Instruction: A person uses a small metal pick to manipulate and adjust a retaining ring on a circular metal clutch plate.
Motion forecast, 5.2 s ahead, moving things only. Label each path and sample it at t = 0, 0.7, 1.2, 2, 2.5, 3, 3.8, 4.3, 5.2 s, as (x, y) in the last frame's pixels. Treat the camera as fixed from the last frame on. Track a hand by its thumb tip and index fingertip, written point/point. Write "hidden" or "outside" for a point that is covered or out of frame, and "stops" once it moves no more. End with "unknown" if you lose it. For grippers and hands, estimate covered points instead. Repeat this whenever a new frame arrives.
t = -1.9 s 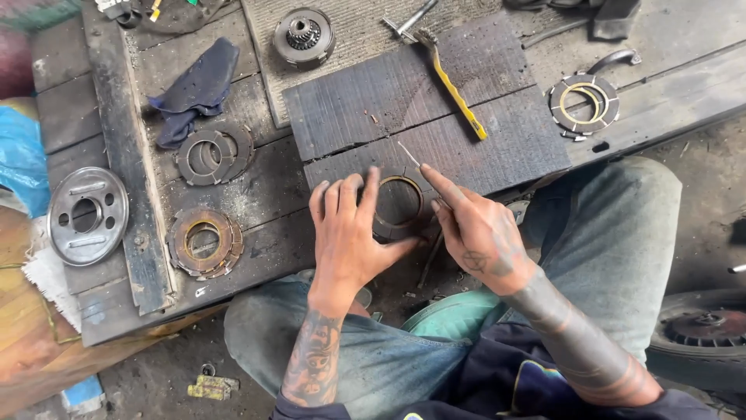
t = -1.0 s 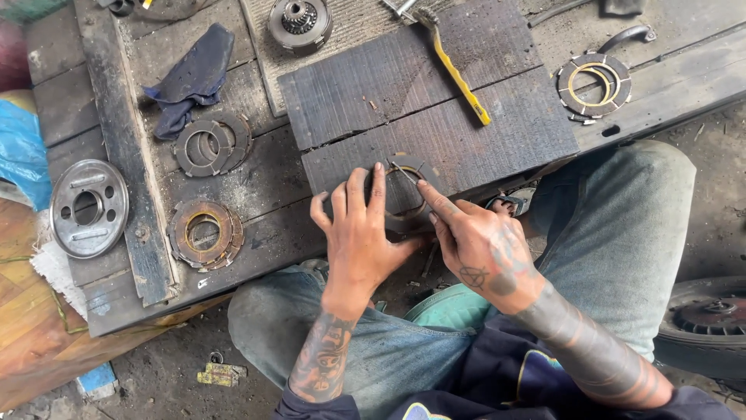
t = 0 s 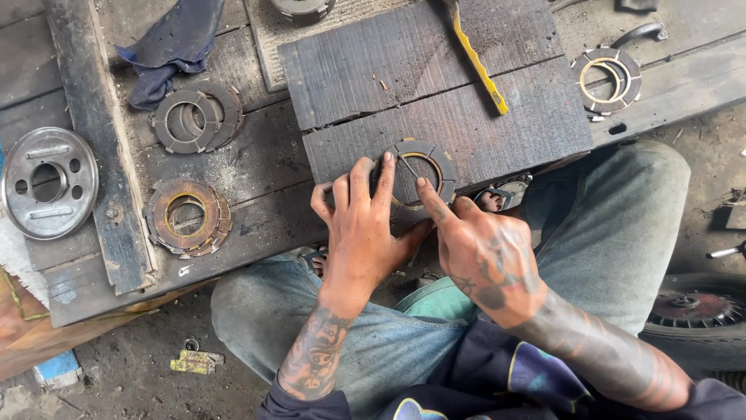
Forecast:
dark clutch friction plate with brass inner rim: (414, 180) (413, 178) (414, 179) (414, 177) (415, 178) (415, 176) (427, 174) stops
thin metal pick: (417, 177) (417, 175) (415, 172) (417, 170) (416, 171) (409, 162) (462, 172) (442, 177) (433, 166)
left hand: (428, 222)/(389, 156) (427, 223)/(388, 153) (419, 222)/(389, 154) (428, 223)/(390, 155) (425, 220)/(389, 155) (412, 218)/(391, 155) (428, 220)/(411, 155) (438, 222)/(414, 155) (431, 223)/(413, 154)
right hand: (443, 225)/(422, 182) (449, 225)/(425, 174) (441, 224)/(418, 168) (447, 225)/(423, 173) (440, 227)/(422, 177) (432, 219)/(416, 167) (476, 217)/(468, 174) (463, 227)/(449, 182) (454, 223)/(442, 172)

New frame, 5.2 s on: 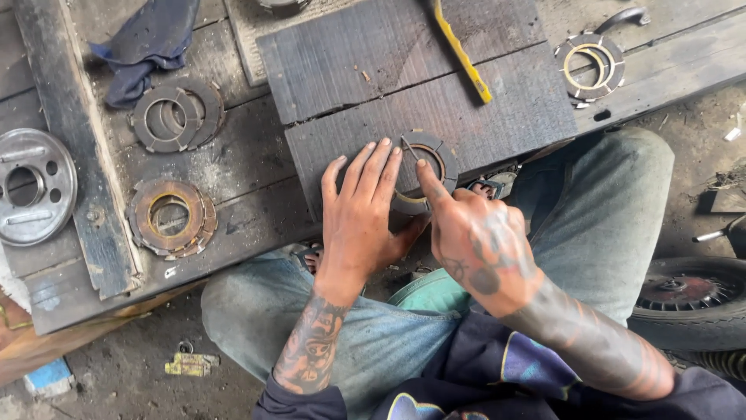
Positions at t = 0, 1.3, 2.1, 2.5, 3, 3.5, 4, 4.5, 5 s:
thin metal pick: (418, 161) (420, 164) (420, 169) (418, 161) (432, 194) (445, 171) (429, 168) (423, 169) (416, 151)
left hand: (419, 219)/(397, 149) (418, 215)/(397, 147) (416, 215)/(396, 148) (416, 216)/(398, 150) (434, 218)/(389, 149) (440, 218)/(380, 147) (424, 216)/(395, 148) stops
right hand: (441, 218)/(427, 167) (437, 215)/(424, 162) (434, 218)/(424, 167) (433, 219)/(427, 164) (452, 239)/(439, 189) (462, 220)/(453, 170) (448, 216)/(433, 170) (445, 217)/(426, 169) (433, 211)/(423, 160)

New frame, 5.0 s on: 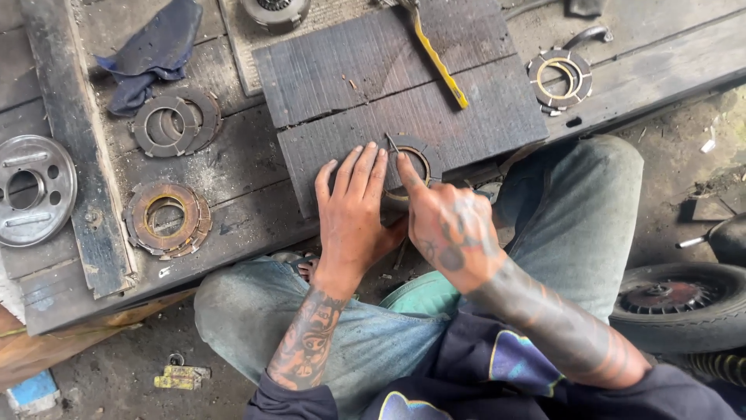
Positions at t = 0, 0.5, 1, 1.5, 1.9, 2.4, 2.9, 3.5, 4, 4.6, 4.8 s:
dark clutch friction plate with brass inner rim: (403, 174) (404, 172) (403, 174) (403, 174) (402, 175) (397, 177) (386, 175) (383, 177) stops
thin metal pick: (400, 154) (403, 158) (402, 161) (404, 164) (402, 164) (454, 135) (541, 160) (424, 133) (419, 138) (405, 131) (406, 137)
left hand: (409, 214)/(384, 154) (409, 211)/(384, 152) (409, 211)/(383, 152) (410, 211)/(384, 153) (410, 212)/(384, 153) (403, 217)/(382, 153) (402, 210)/(369, 156) (383, 212)/(361, 165) (390, 214)/(358, 152) (400, 218)/(360, 152) (402, 217)/(359, 152)
right hand: (418, 210)/(407, 162) (423, 216)/(410, 165) (423, 212)/(410, 162) (427, 211)/(409, 163) (425, 218)/(410, 164) (462, 160)/(459, 140) (545, 165)/(533, 163) (446, 142)/(434, 129) (418, 147)/(424, 136) (411, 138)/(410, 125) (412, 144)/(417, 135)

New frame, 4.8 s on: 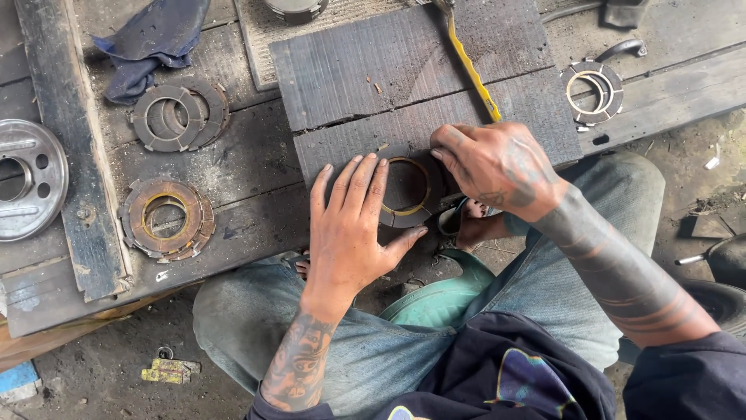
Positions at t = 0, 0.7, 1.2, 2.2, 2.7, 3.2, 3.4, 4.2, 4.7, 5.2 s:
dark clutch friction plate with brass inner rim: (401, 186) (429, 193) (438, 193) (441, 190) (438, 190) (438, 191) (438, 193) (435, 193) (436, 190) (430, 192)
thin metal pick: (434, 147) (436, 169) (431, 171) (430, 173) (427, 172) (423, 171) (423, 173) (419, 172) (415, 170) (412, 169)
left hand: (423, 233)/(382, 160) (442, 241)/(410, 174) (454, 236)/(416, 179) (436, 239)/(416, 180) (437, 236)/(414, 180) (435, 239)/(413, 182) (435, 234)/(412, 180) (436, 241)/(409, 184) (431, 241)/(409, 192) (438, 243)/(408, 192)
right hand: (439, 154)/(445, 144) (452, 190)/(437, 168) (455, 201)/(436, 171) (448, 215)/(434, 172) (443, 212)/(429, 175) (439, 208)/(426, 173) (439, 210)/(424, 175) (438, 212)/(423, 175) (432, 207)/(420, 171) (434, 204)/(417, 168)

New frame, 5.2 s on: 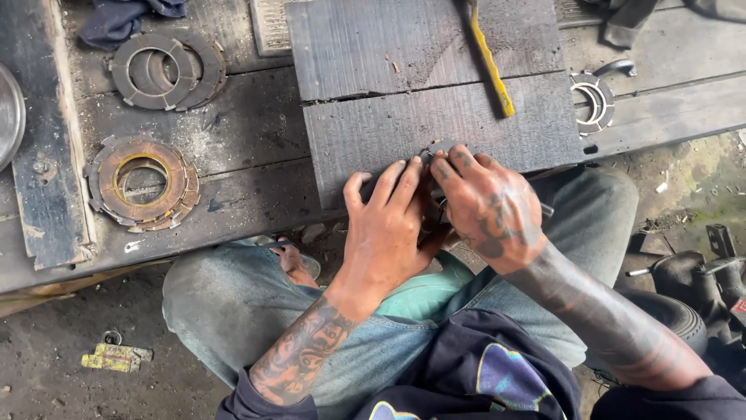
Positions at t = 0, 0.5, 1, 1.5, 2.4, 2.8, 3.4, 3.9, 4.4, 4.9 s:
dark clutch friction plate with brass inner rim: (445, 183) (455, 180) (464, 166) (460, 147) stops
thin metal pick: (430, 159) (522, 159) (535, 167) (511, 150) (463, 133) (459, 131) (450, 116) (451, 114) (455, 129) (449, 120)
left hand: (448, 236)/(423, 182) (449, 227)/(431, 163) (465, 215)/(441, 127) (477, 194)/(433, 134) (457, 186)/(432, 116) (452, 181)/(434, 116) (445, 190)/(432, 119) stops
right hand: (448, 196)/(436, 158) (524, 169)/(524, 163) (529, 172)/(527, 171) (524, 178)/(501, 156) (482, 172)/(466, 132) (476, 175)/(461, 130) (473, 166)/(454, 120) (477, 164)/(458, 120) (477, 173)/(459, 130) (470, 173)/(453, 120)

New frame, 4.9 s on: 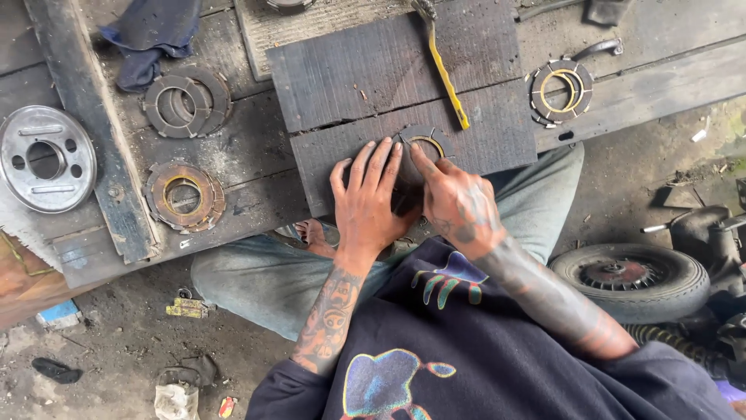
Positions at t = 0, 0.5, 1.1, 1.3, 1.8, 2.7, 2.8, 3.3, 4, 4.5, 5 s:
thin metal pick: (410, 144) (401, 134) (430, 141) (419, 143) (412, 136) (540, 158) (533, 162) (482, 195) (446, 181) (449, 186) (490, 174)
left hand: (416, 196)/(397, 143) (417, 196)/(395, 142) (421, 193)/(390, 114) (417, 193)/(394, 134) (409, 188)/(396, 137) (538, 363)/(504, 331) (525, 379)/(501, 344) (414, 225)/(413, 184) (421, 191)/(416, 167) stops
right hand: (430, 188)/(413, 144) (425, 170)/(409, 132) (445, 176)/(432, 142) (439, 177)/(426, 143) (430, 173)/(414, 135) (542, 184)/(544, 159) (540, 190)/(541, 165) (496, 215)/(481, 184) (466, 214)/(446, 179) (468, 217)/(451, 182) (500, 194)/(499, 181)

